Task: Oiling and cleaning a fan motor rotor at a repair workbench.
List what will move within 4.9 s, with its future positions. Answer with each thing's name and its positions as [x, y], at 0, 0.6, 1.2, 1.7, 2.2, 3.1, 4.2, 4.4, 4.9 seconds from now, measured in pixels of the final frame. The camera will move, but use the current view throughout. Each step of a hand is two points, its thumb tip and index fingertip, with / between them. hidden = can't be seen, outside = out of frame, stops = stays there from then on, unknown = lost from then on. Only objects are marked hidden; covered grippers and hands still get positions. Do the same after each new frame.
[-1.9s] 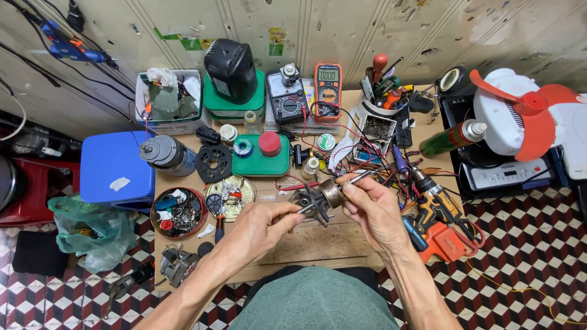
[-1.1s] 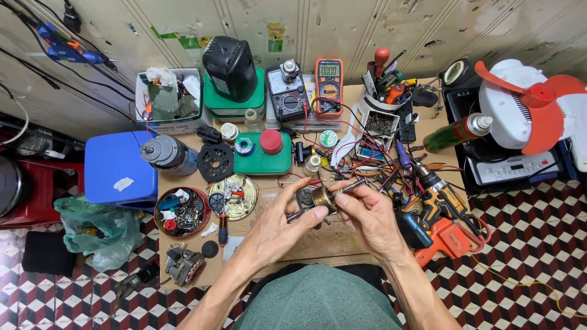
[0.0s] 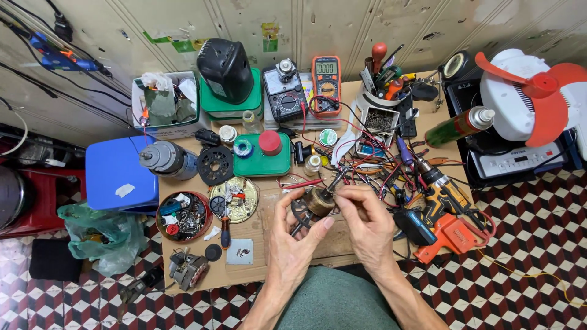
fan motor rotor with steel shaft and black disc: [319, 202] [318, 199] [314, 201] [316, 202] [315, 203] [319, 197] [304, 188] [300, 188] [297, 198]
left hand: [329, 222]/[303, 192] [331, 221]/[299, 187] [330, 222]/[296, 190] [326, 219]/[301, 192] [323, 223]/[301, 191] [295, 203]/[316, 205] [280, 200]/[316, 204] [287, 202]/[319, 197] [299, 202]/[308, 190]
right hand: [340, 203]/[341, 195] [341, 197]/[342, 190] [334, 202]/[330, 191] [333, 204]/[328, 197] [334, 199]/[338, 192] [346, 215]/[346, 204] [335, 198]/[330, 187] [336, 193]/[330, 183] [331, 190]/[326, 181]

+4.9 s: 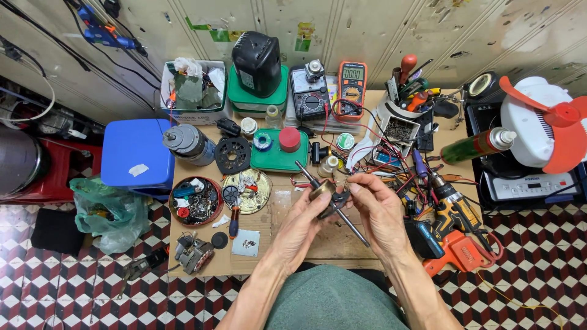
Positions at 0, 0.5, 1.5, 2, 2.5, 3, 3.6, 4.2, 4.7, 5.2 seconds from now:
fan motor rotor with steel shaft and black disc: [322, 192] [300, 187] [304, 193] [301, 193] [299, 193] [302, 192] [304, 192] [310, 190] [316, 188] [318, 188]
left hand: [325, 195]/[333, 186] [282, 180]/[301, 175] [291, 183]/[306, 182] [303, 185]/[304, 188] [295, 184]/[304, 185] [291, 184]/[307, 184] [299, 187]/[308, 189] [308, 188]/[316, 187] [319, 190]/[320, 184] [322, 192]/[324, 183]
right hand: [355, 188]/[350, 179] [352, 198]/[351, 186] [317, 215]/[314, 200] [315, 211]/[314, 201] [317, 215]/[320, 208] [328, 213]/[329, 214] [319, 213]/[313, 204] [331, 207]/[324, 202] [333, 205]/[326, 202] [334, 208]/[335, 214]

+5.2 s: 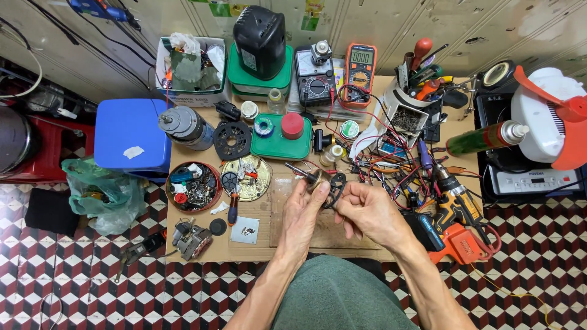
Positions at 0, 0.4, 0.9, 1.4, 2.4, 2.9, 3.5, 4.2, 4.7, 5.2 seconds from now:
left hand: [325, 187]/[326, 177] [318, 186]/[323, 172] [326, 191]/[324, 168] [333, 194]/[329, 169] [330, 196]/[332, 172] [324, 193]/[325, 171] stops
right hand: [336, 203]/[336, 209] [340, 199]/[336, 198] [350, 201]/[341, 197] [349, 202]/[344, 198] [353, 204]/[345, 202] [345, 206]/[342, 200] [338, 204]/[335, 199] [344, 204]/[342, 200] [341, 206]/[333, 204] [336, 209]/[332, 205]

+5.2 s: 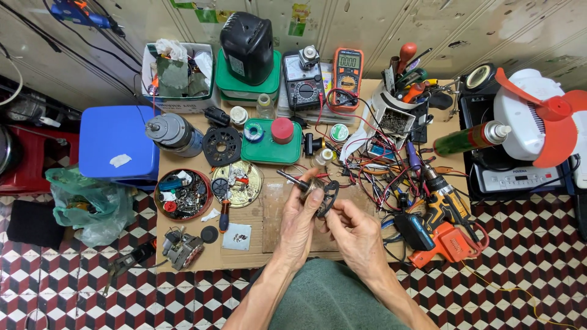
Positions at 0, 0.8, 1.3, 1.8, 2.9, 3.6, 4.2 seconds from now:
fan motor rotor with steel shaft and black disc: [315, 191] [311, 191] [304, 188] [316, 192] [313, 195] [214, 248] [276, 234]
left hand: [318, 193]/[317, 172] [308, 192]/[313, 181] [299, 190]/[304, 174] [311, 197]/[313, 177] [319, 202]/[313, 179] [211, 250]/[214, 235] [279, 231]/[268, 228]
right hand: [329, 213]/[325, 209] [328, 209]/[327, 208] [357, 205]/[356, 198] [340, 211]/[339, 204] [326, 213]/[330, 211] [258, 181]/[255, 174] [327, 202]/[334, 183]

